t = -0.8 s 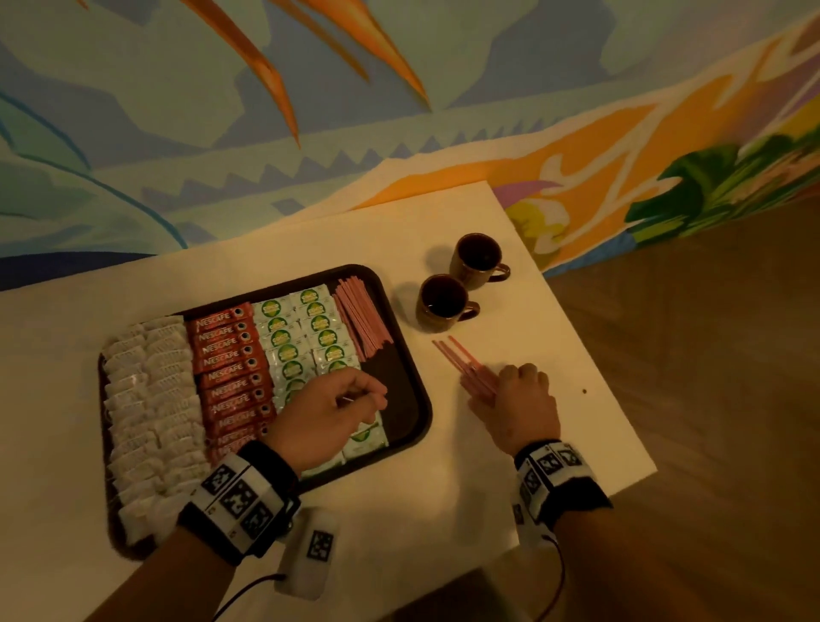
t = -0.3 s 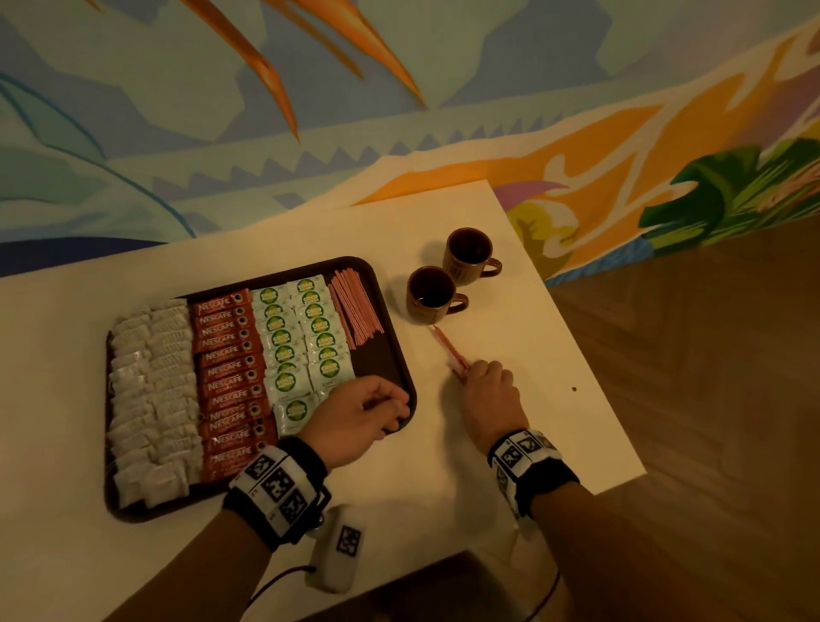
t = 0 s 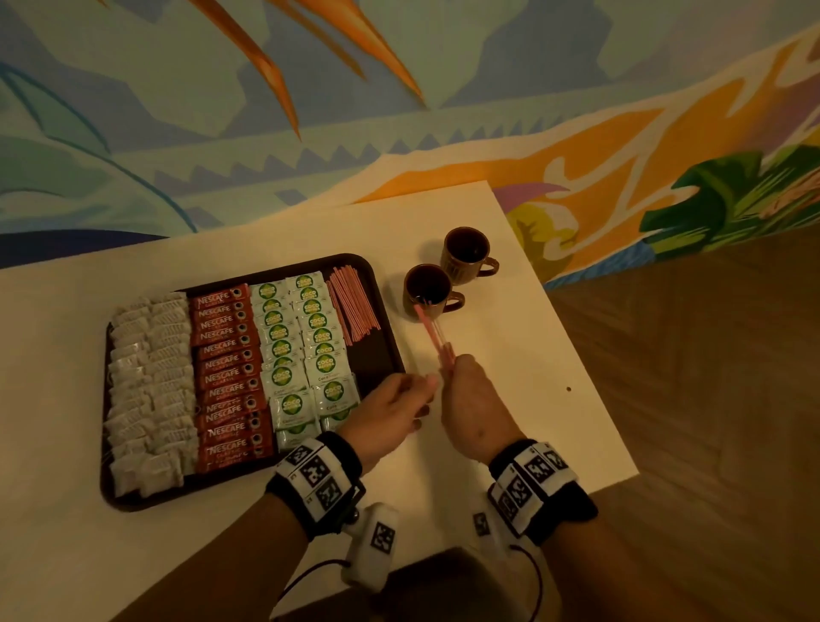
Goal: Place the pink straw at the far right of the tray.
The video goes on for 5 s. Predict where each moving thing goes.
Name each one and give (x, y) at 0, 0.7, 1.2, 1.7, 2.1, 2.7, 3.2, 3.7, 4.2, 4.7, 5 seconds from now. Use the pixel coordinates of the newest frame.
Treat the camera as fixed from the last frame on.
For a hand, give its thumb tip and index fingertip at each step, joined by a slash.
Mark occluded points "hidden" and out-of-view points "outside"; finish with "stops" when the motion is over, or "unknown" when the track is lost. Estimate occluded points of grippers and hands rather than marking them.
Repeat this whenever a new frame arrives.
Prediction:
bunch of pink straws: (438, 342) (329, 345) (308, 348) (320, 316) (319, 314) (345, 369) (343, 376) (342, 378) (364, 393) (356, 388) (317, 363)
pair of pink straws: hidden (473, 402) (473, 402) (473, 402) (473, 402) (473, 402) (473, 402) (459, 390) (461, 387) (363, 414) hidden
left hand: (434, 375)/(434, 384) (340, 342)/(363, 336) (320, 328)/(334, 341) (342, 322)/(350, 345) (335, 331)/(344, 347) (371, 370)/(366, 385) (364, 359)/(370, 372) (359, 352)/(365, 364) (384, 372)/(389, 384) (361, 344)/(383, 345) (316, 327)/(340, 328)
right hand: (447, 379)/(448, 380) (345, 378)/(347, 360) (368, 345)/(365, 343) (375, 329)/(334, 339) (368, 299)/(329, 340) (336, 292)/(320, 297) (458, 364)/(468, 354) (470, 394)/(475, 392) (451, 385)/(462, 393) (361, 371)/(357, 369) (374, 354)/(373, 382)

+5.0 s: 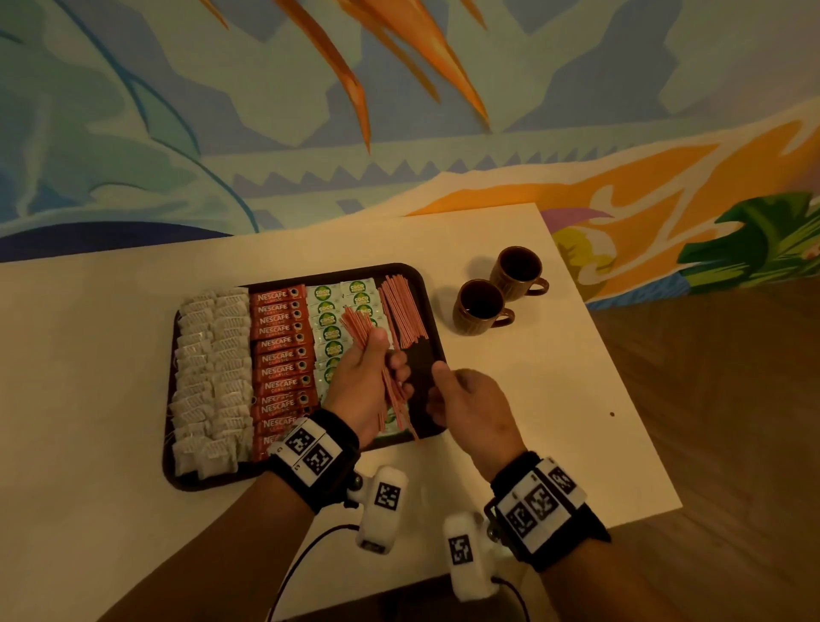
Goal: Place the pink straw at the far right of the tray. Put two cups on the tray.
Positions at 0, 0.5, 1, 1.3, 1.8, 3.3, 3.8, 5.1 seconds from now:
bunch of pink straws: (379, 365) (369, 342) (371, 345) (372, 348) (405, 357) stops
dark tray of sachets: (305, 372) (305, 372) (305, 372) (305, 372) (305, 372) (305, 372) (308, 353) (304, 295)
left hand: (383, 330)/(403, 334) (392, 318)/(396, 347) (389, 330)/(404, 363) (380, 325)/(409, 339) (404, 343)/(406, 358) (209, 411)/(210, 406) (187, 427)/(178, 421) (256, 262)/(255, 266)
right hand: (436, 361)/(430, 388) (421, 345)/(383, 365) (421, 345)/(385, 358) (395, 377)/(378, 369) (402, 377)/(404, 394) (445, 382)/(449, 368) (449, 376)/(448, 359) (456, 289)/(449, 286)

